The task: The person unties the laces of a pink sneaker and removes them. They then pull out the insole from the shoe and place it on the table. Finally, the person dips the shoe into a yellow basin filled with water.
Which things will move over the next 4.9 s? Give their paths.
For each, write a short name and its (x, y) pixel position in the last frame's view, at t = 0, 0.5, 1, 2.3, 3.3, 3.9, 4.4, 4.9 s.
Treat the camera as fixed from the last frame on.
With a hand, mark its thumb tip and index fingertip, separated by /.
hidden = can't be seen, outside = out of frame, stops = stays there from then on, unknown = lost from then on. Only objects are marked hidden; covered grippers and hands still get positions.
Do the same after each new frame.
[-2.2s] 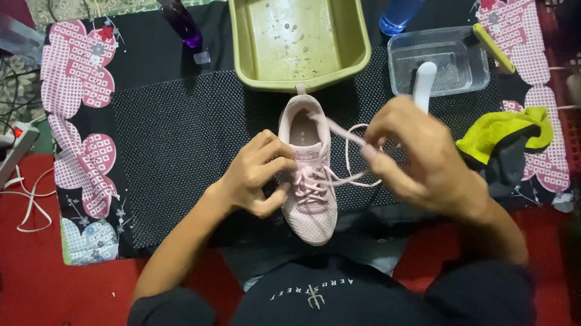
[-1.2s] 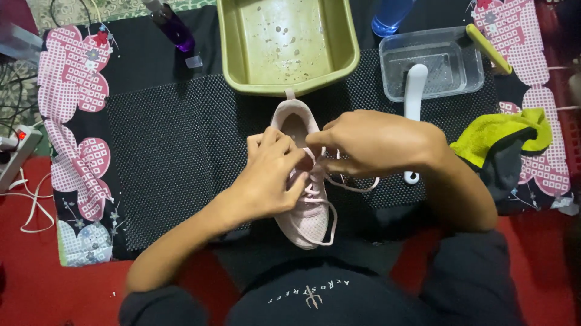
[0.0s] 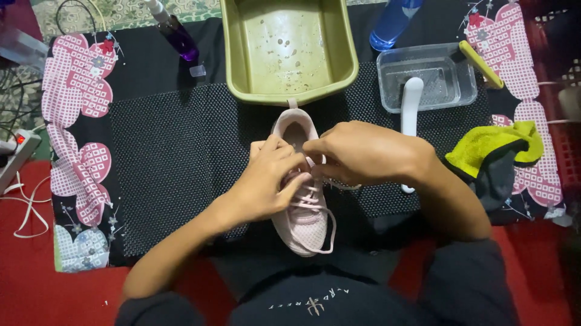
pink shoelace: (309, 196) (302, 195) (307, 196) (302, 193) (311, 195) (299, 191) (303, 203) (295, 195)
left hand: (305, 179)/(302, 175) (287, 176)/(278, 185) (304, 184)/(297, 187) (285, 183)/(279, 190) (299, 188)/(297, 187) (260, 154)/(268, 144) (286, 179)/(294, 173) (272, 184)/(266, 186)
right hand: (317, 172)/(318, 168) (319, 172)/(321, 167) (317, 172)/(320, 167) (317, 172)/(320, 164) (322, 172)/(320, 168) (322, 172)/(322, 167) (305, 187)/(306, 171) (313, 186)/(311, 175)

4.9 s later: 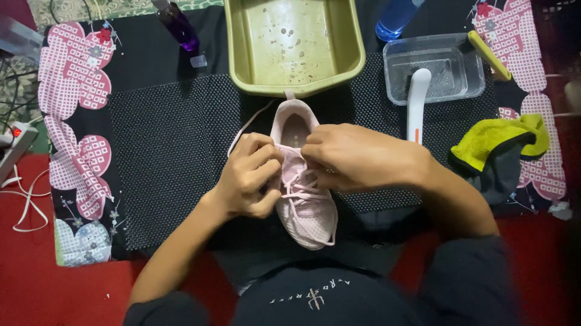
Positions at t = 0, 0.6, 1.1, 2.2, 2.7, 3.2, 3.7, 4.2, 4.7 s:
pink shoelace: (300, 190) (304, 192) (308, 193) (309, 194) (309, 192) (315, 188) (299, 197) (310, 186) (310, 186)
left hand: (277, 178)/(271, 181) (306, 195)/(286, 181) (291, 187)/(287, 182) (303, 192)/(288, 185) (302, 181)/(297, 178) stops
right hand: (319, 181)/(316, 169) (309, 178)/(316, 170) (322, 165)/(302, 147) (311, 181)/(312, 176) (323, 175)/(333, 179) (363, 182)/(364, 190) (306, 188)/(318, 167) (341, 180)/(345, 177) (357, 120)/(365, 119)

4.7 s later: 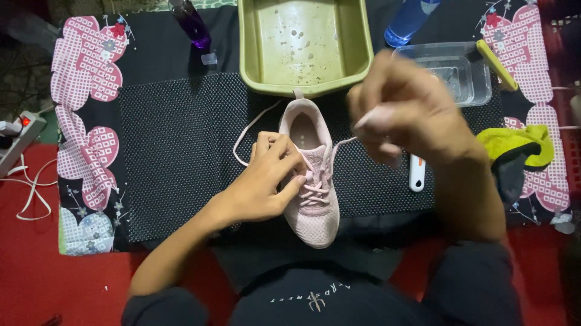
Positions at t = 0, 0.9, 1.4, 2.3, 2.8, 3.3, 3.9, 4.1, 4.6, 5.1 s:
pink shoelace: (318, 180) (309, 182) (307, 185) (305, 186) (301, 184) (295, 180) (323, 171) (328, 169) (321, 181) (317, 178)
left hand: (305, 178)/(300, 176) (293, 194)/(291, 194) (295, 187)/(295, 183) (304, 211)/(286, 191) (256, 188)/(246, 188) (152, 119)/(158, 132) (306, 148)/(310, 152) (317, 159)/(321, 161) (317, 162)/(321, 163) (310, 165)/(311, 157)
right hand: (367, 118)/(375, 117) (327, 174)/(326, 150) (319, 178)/(319, 152) (324, 177)/(318, 150) (320, 177)/(320, 154) (321, 181)/(325, 155) (333, 159)/(338, 140) (330, 154)/(345, 152) (325, 167)/(349, 167) (321, 161)/(335, 147)

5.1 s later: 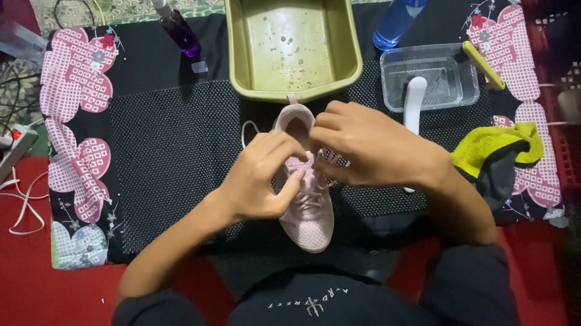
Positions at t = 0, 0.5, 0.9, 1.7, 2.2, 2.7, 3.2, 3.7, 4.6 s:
pink sneaker: (303, 178) (302, 178) (299, 179) (304, 173) (303, 169) (298, 169) stops
pink shoelace: (309, 184) (303, 196) (298, 195) (294, 184) (309, 181) (297, 191) (305, 172) (290, 190) (311, 169)
left hand: (301, 171)/(302, 163) (289, 177)/(287, 173) (281, 181)/(284, 176) (280, 171)/(288, 170) (272, 174)/(283, 179) (281, 174)/(288, 169) (268, 184)/(277, 176) (278, 184)/(280, 175) (275, 187)/(279, 178)
right hand: (312, 167)/(325, 152) (307, 178)/(301, 152) (302, 197)/(304, 179) (308, 187)/(308, 165) (315, 167)/(315, 145) (296, 181)/(296, 163) (340, 141)/(332, 147) (298, 178)/(287, 147) (340, 109)/(360, 118)

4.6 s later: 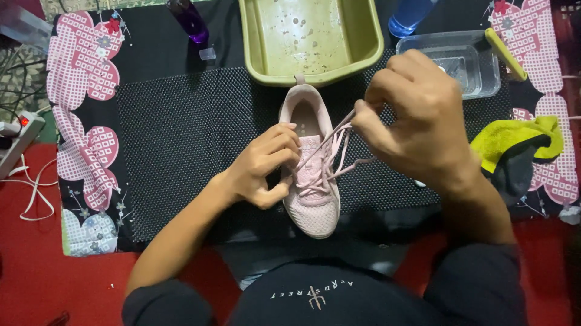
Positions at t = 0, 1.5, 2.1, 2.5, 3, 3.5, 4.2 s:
pink shoelace: (325, 162) (331, 160) (335, 165) (322, 182) (326, 180) (324, 183) (329, 184)
left hand: (286, 179)/(291, 170) (289, 180)/(292, 170) (319, 177)/(305, 161) (314, 176)/(308, 169) (314, 173)/(304, 169) (302, 176)/(296, 172) (317, 173)/(312, 162)
right hand: (358, 100)/(380, 110) (402, 82)/(421, 93) (343, 168)/(357, 130) (328, 168)/(337, 152) (320, 166)/(323, 151) (329, 159)/(331, 152) (330, 161)/(328, 154)

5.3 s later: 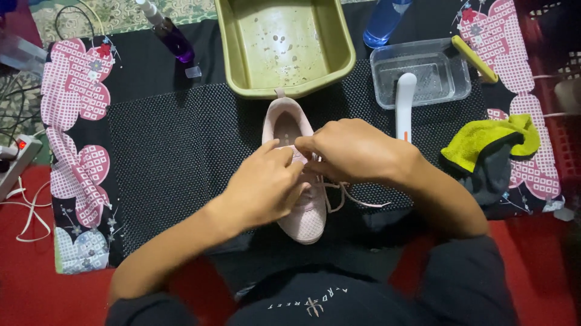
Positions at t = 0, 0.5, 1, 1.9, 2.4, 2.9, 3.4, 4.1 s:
pink shoelace: (315, 190) (313, 191) (293, 186) (314, 187) (281, 180) (307, 189) (283, 186) (287, 186)
left hand: (302, 186)/(297, 175) (294, 179)/(293, 173) (276, 169)/(268, 172) (305, 176)/(297, 170) (223, 123)/(222, 139) (295, 189)/(294, 180) (265, 180)/(254, 192) (276, 165)/(260, 183)
right hand: (312, 167)/(314, 159) (313, 166)/(314, 159) (310, 168)/(313, 160) (314, 167)/(311, 159) (314, 166)/(314, 157) (315, 165)/(317, 158) (308, 170)/(309, 160) (314, 178)/(314, 172)

